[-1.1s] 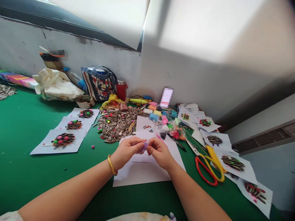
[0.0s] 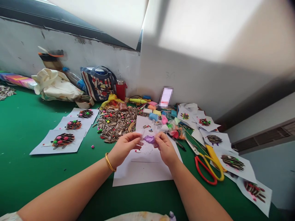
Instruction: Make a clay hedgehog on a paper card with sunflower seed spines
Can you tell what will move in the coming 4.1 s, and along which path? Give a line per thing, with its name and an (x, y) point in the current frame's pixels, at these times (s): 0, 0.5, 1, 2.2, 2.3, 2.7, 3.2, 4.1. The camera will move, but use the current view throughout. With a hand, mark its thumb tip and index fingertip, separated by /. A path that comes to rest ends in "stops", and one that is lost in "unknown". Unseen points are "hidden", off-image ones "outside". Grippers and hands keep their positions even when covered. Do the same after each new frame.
left hand: (142, 138)/(143, 137) (143, 141)/(141, 144) (141, 138)/(141, 140) (143, 144)/(144, 138) (143, 143)/(143, 136) (144, 146)/(144, 143) (143, 142)/(145, 138) (145, 144)/(146, 138)
right hand: (156, 136)/(157, 141) (146, 148)/(145, 139) (149, 144)/(150, 135) (147, 146)/(149, 137) (148, 145)/(150, 135) (148, 145)/(148, 135) (149, 144)/(150, 132) (150, 144)/(151, 132)

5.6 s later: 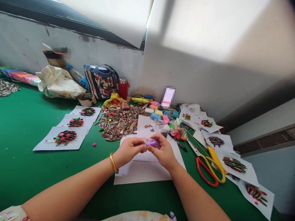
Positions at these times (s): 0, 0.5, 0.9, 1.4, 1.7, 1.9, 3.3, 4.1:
large purple clay lump: (152, 144) (148, 141) (148, 139) (147, 141) (148, 141) (149, 141) (147, 142) (141, 135)
clear plastic wrapper: (148, 143) (148, 140) (149, 139) (149, 141) (150, 141) (152, 141) (155, 141) (169, 129)
left hand: (149, 147)/(149, 149) (144, 144)/(148, 139) (144, 143)/(145, 139) (145, 144)/(148, 140) (144, 143)/(147, 142) (145, 145)/(147, 140) (147, 146)/(148, 140) (144, 139)/(143, 130)
right hand: (147, 147)/(151, 138) (154, 139)/(154, 139) (155, 138)/(153, 135) (150, 142)/(149, 140) (155, 139)/(153, 136) (155, 140)/(153, 136) (158, 139)/(155, 135) (179, 130)/(179, 126)

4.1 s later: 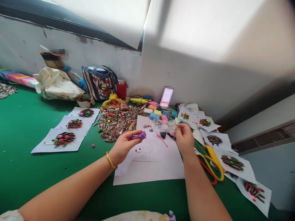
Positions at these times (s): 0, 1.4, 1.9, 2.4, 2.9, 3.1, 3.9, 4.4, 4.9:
large purple clay lump: (140, 136) hidden hidden (139, 154) (146, 142) stops
clear plastic wrapper: (168, 129) (186, 130) stops
right hand: (178, 129)/(177, 126) (116, 188)/(110, 159) unknown

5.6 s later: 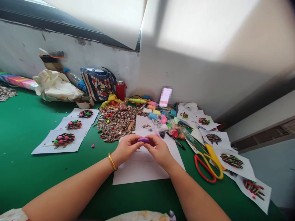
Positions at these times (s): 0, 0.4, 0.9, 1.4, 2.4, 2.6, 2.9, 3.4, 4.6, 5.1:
large purple clay lump: (143, 140) (142, 142) (143, 144) (142, 143) (135, 137) (138, 137) (139, 139) (137, 138) (138, 140) (139, 142)
small purple clay piece: hidden hidden hidden hidden (153, 141) (149, 138) (147, 141) (152, 137) (172, 129) (165, 139)
left hand: (144, 143)/(145, 140) (144, 140)/(142, 141) (145, 144)/(144, 143) (145, 145)/(144, 144) (142, 139)/(140, 137) (142, 137)/(142, 135) (144, 141)/(143, 137) (143, 139)/(140, 136) (142, 140)/(140, 137) (143, 142)/(142, 140)
right hand: (144, 145)/(143, 140) (141, 149)/(143, 139) (144, 146)/(141, 145) (143, 147)/(140, 145) (148, 143)/(147, 140) (151, 140)/(146, 135) (146, 145)/(145, 131) (152, 138)/(152, 136) (176, 128)/(175, 126) (168, 138)/(166, 139)

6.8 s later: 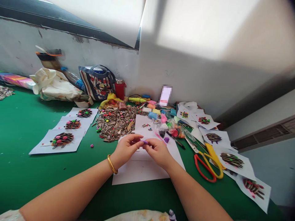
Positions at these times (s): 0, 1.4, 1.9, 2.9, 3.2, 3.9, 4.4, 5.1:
left hand: (144, 142)/(144, 137) (144, 144)/(144, 145) (143, 142)/(144, 142) (144, 143)/(144, 144) (145, 145)/(146, 139) (144, 145)/(145, 139) (144, 143)/(144, 141) (143, 143)/(144, 138)

